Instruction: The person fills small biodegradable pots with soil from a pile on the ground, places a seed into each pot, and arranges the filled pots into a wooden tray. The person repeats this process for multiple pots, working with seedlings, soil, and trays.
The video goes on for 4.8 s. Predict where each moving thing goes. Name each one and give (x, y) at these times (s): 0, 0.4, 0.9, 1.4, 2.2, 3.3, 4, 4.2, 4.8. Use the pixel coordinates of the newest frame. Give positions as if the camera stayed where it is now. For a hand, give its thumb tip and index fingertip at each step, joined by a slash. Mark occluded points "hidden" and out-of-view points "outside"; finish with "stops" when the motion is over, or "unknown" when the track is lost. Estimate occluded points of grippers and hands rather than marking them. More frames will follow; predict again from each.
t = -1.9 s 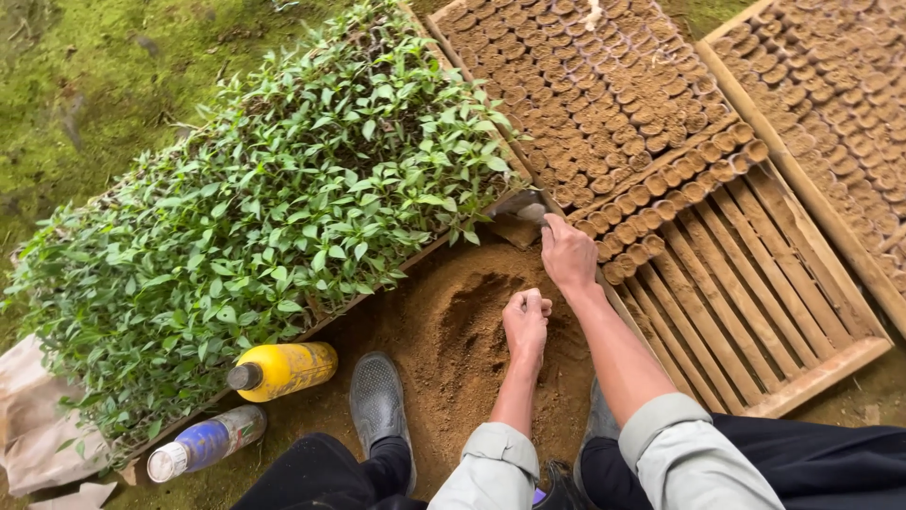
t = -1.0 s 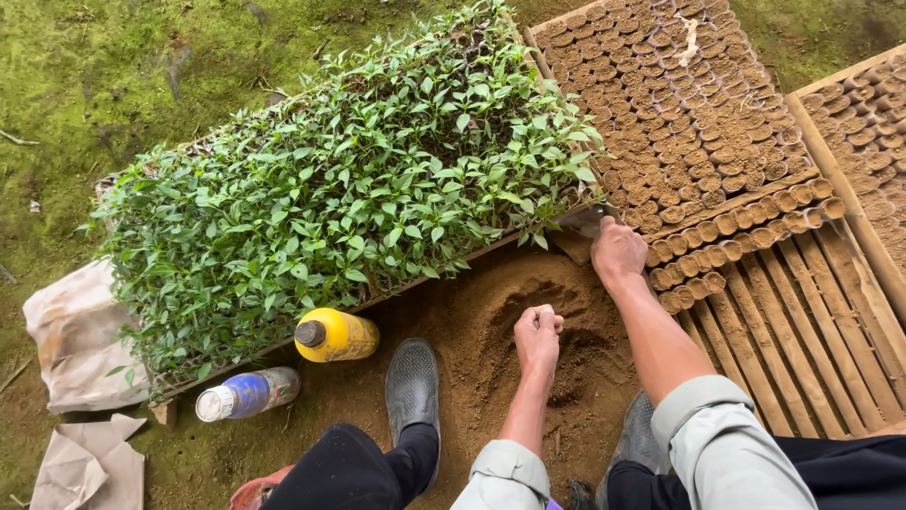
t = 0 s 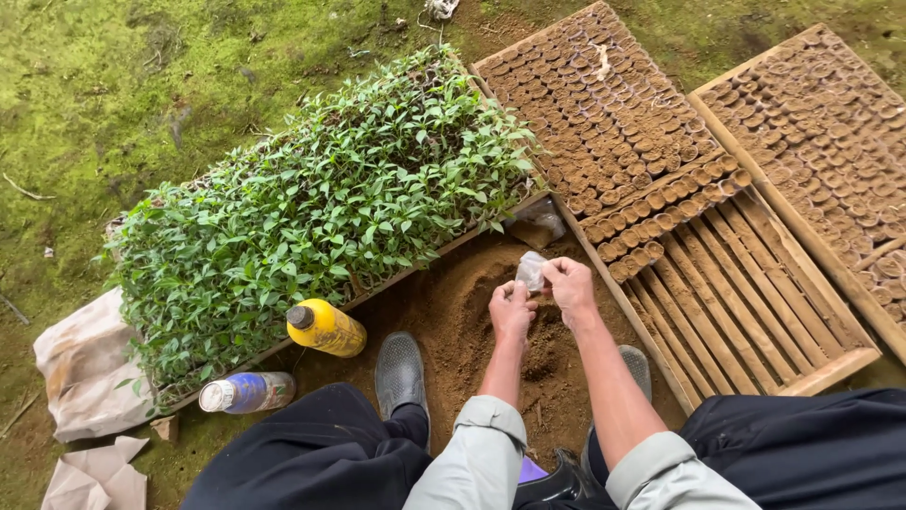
small translucent seedling pot sleeve: (529, 272) (517, 288) (528, 291) (559, 286) (550, 289) (529, 300) stops
small translucent seedling pot sleeve: (534, 264) (549, 246) (558, 235) stops
left hand: (520, 283)/(517, 285) (516, 296)/(516, 299) (523, 294)/(526, 302) (562, 302)/(555, 297) (555, 297)/(549, 300) (536, 305)/(537, 305) (531, 307)/(531, 314) stops
right hand: (542, 266)/(542, 270) (560, 257)/(557, 262) (531, 286)/(532, 291) (575, 272)/(573, 288) (560, 278)/(560, 293) (535, 303)/(541, 294) (544, 305)/(541, 294) (538, 309)/(535, 296) (536, 306)/(530, 310)

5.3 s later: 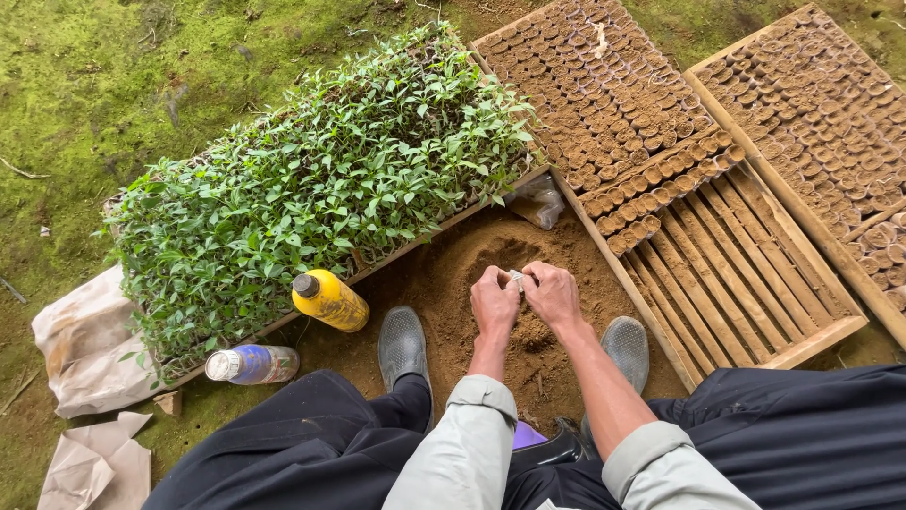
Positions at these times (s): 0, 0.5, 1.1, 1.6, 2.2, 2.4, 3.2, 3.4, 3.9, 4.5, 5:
small translucent seedling pot sleeve: (515, 279) (495, 274) (489, 269) (488, 263) (491, 265) (493, 267) (499, 269) (501, 270) (503, 273) (488, 263) (488, 264)
left hand: (514, 285)/(512, 283) (494, 281)/(494, 281) (488, 278)/(489, 277) (486, 271)/(488, 271) (490, 271)/(494, 272) (493, 271)/(497, 272) (498, 273)/(502, 273) (499, 271)/(503, 273) (494, 273)/(498, 272) (479, 260)/(484, 254) (473, 258)/(484, 252)
right hand: (524, 277)/(522, 278) (524, 291)/(535, 295) (489, 320)/(490, 316) (508, 275)/(506, 272) (501, 257)/(498, 254) (500, 258)/(499, 255) (520, 277)/(504, 266) (513, 279)/(506, 276) (508, 281)/(506, 280) (514, 287)/(528, 259) (523, 301)/(520, 294)

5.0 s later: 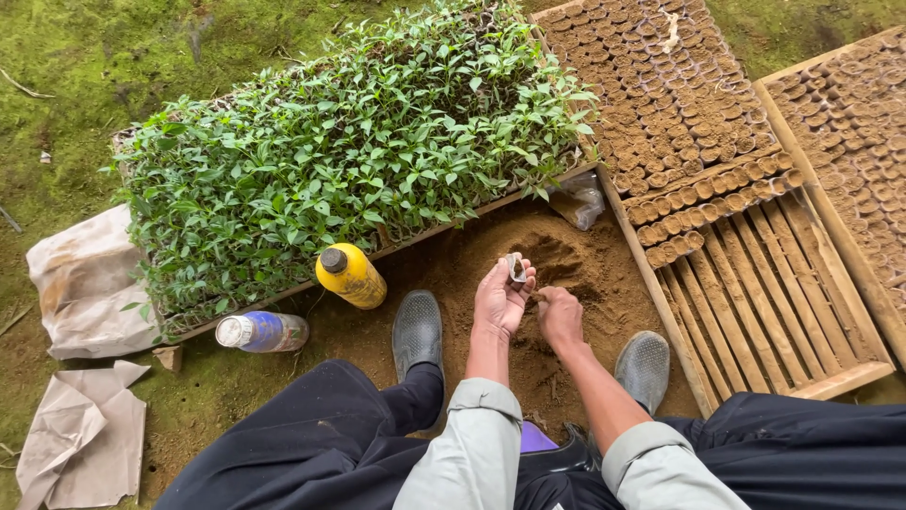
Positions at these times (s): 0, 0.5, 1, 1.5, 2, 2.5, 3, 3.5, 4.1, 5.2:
right hand: (541, 306)/(538, 298) (541, 260)/(538, 259) (534, 267)/(530, 261) (536, 270)/(530, 260) (535, 273)/(524, 261) (529, 265)/(527, 261) (536, 266)/(537, 257) (538, 268)/(535, 267) (530, 283)/(522, 282) (545, 312)/(544, 309)

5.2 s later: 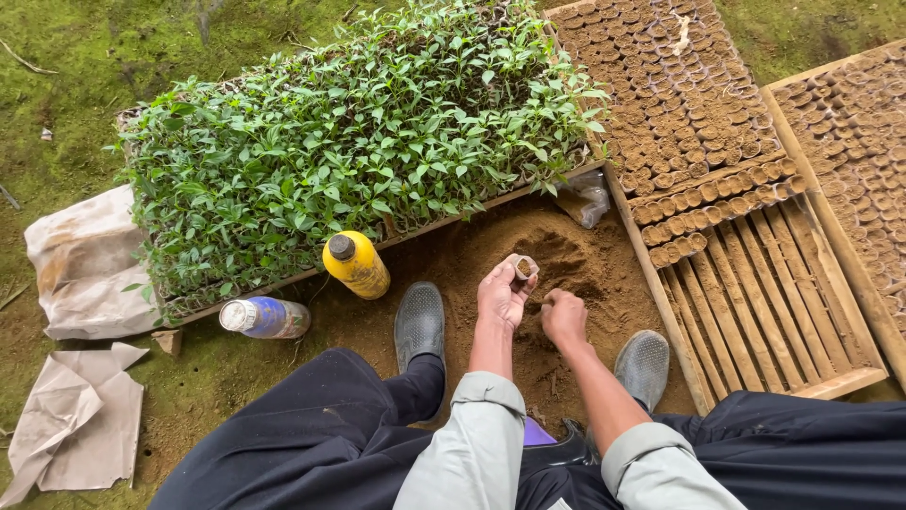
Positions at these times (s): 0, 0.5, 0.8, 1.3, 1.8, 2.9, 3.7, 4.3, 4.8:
right hand: (543, 310)/(542, 307) (547, 257)/(544, 251) (540, 261)/(535, 251) (538, 266)/(529, 254) (527, 303)/(536, 275) (540, 263)/(531, 254) (530, 257)/(540, 248) (527, 326)/(526, 316) (539, 256)/(534, 246)

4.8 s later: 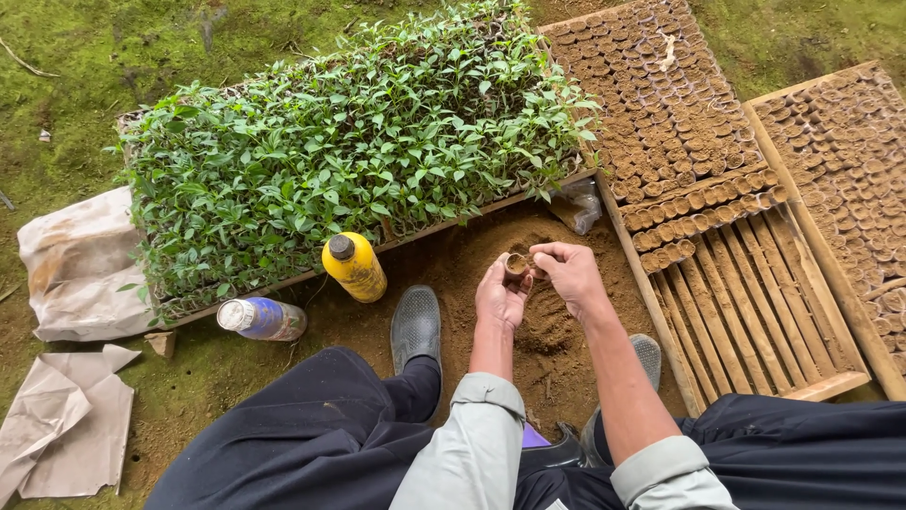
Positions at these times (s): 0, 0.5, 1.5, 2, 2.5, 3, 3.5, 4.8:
small translucent seedling pot sleeve: (515, 265) (516, 264) (508, 269) (512, 270) (521, 268) (535, 270) stops
left hand: (496, 261)/(503, 253) (498, 261)/(504, 253) (493, 259)/(500, 257) (493, 263)/(503, 257) (502, 261)/(511, 253) (521, 259)/(531, 252) (522, 266)/(535, 262) (524, 264)/(530, 260)
right hand: (536, 257)/(531, 248) (536, 257)/(532, 246) (520, 320)/(520, 299) (542, 266)/(540, 256) (539, 259)/(542, 252) (550, 256)/(554, 256) (555, 280)/(556, 283) (569, 266)/(572, 261)

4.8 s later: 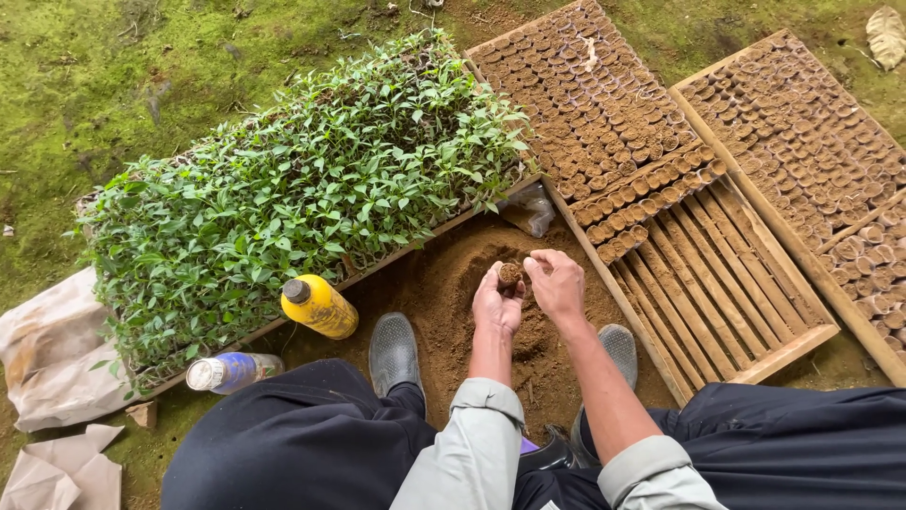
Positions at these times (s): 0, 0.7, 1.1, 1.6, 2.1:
small translucent seedling pot sleeve: (508, 275) (521, 273) (543, 269) (606, 259) (682, 226)
left hand: (490, 268)/(496, 263) (503, 266)/(513, 259) (531, 257)/(545, 254) (613, 247)/(613, 250) (672, 237)/(657, 240)
right hand: (529, 262)/(532, 257) (523, 267)/(534, 263) (544, 263)/(544, 260) (603, 255)/(602, 250) (688, 222)/(688, 221)

